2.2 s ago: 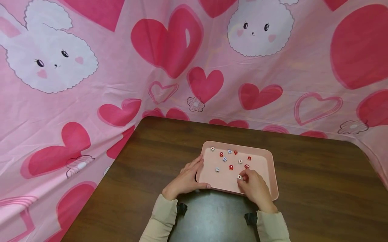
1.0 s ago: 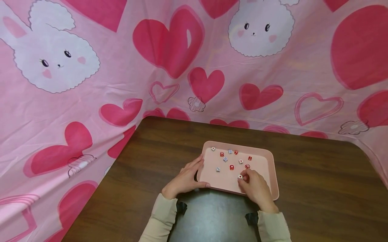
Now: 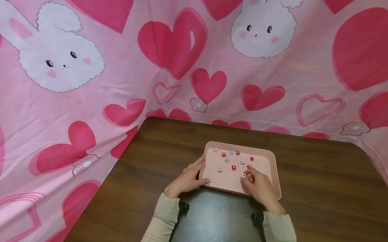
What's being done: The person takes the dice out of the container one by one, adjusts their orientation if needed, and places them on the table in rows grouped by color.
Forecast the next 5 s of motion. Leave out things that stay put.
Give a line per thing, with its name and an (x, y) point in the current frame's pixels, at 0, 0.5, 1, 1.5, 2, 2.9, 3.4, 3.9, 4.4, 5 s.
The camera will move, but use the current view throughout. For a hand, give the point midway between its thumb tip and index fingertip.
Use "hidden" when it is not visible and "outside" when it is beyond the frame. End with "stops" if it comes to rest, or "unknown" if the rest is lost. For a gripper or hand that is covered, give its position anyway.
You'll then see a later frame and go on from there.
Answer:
white die with a red dot: (244, 176) (244, 175) (244, 175) (241, 176) (234, 178) (220, 186) (211, 194) (207, 198) (206, 200) (204, 201)
right hand: (244, 179) (244, 178) (245, 178) (242, 179) (235, 182) (221, 191) (211, 198) (207, 203) stops

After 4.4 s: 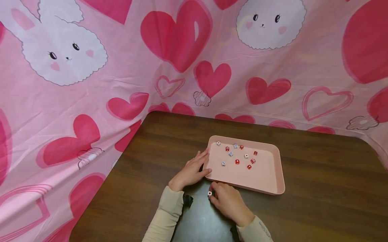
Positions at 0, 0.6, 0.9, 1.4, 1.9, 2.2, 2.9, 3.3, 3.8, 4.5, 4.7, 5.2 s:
right hand: (210, 198) (209, 198) (209, 198) (209, 197) (211, 192) (219, 181) (227, 170) (226, 167) (225, 167) (224, 169) stops

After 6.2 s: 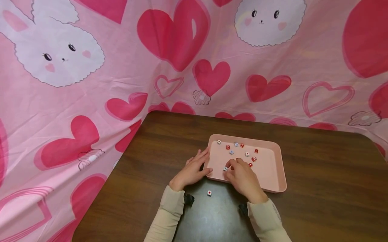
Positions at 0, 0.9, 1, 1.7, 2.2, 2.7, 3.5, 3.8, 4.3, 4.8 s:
white die with blue dots: (226, 169) (226, 174) (226, 175) (227, 179) (227, 182) (226, 186) (223, 193) stops
right hand: (226, 173) (228, 178) (228, 179) (228, 183) (228, 187) (226, 191) (225, 198) stops

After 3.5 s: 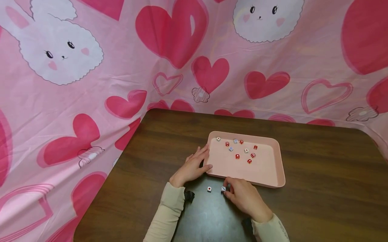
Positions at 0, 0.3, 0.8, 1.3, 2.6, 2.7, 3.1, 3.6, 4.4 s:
right hand: (225, 194) (225, 195) (225, 196) (224, 196) (225, 195) (224, 193) (225, 181) (232, 154) (227, 140)

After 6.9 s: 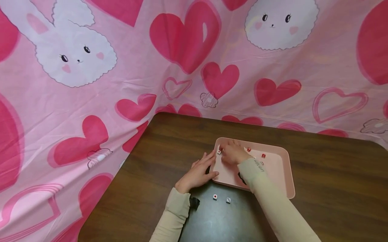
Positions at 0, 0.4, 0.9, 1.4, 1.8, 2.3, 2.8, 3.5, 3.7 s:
white die with a red dot: (219, 153) (218, 154) (218, 154) (218, 155) (218, 155) (220, 156) (222, 155) (226, 154) (227, 154)

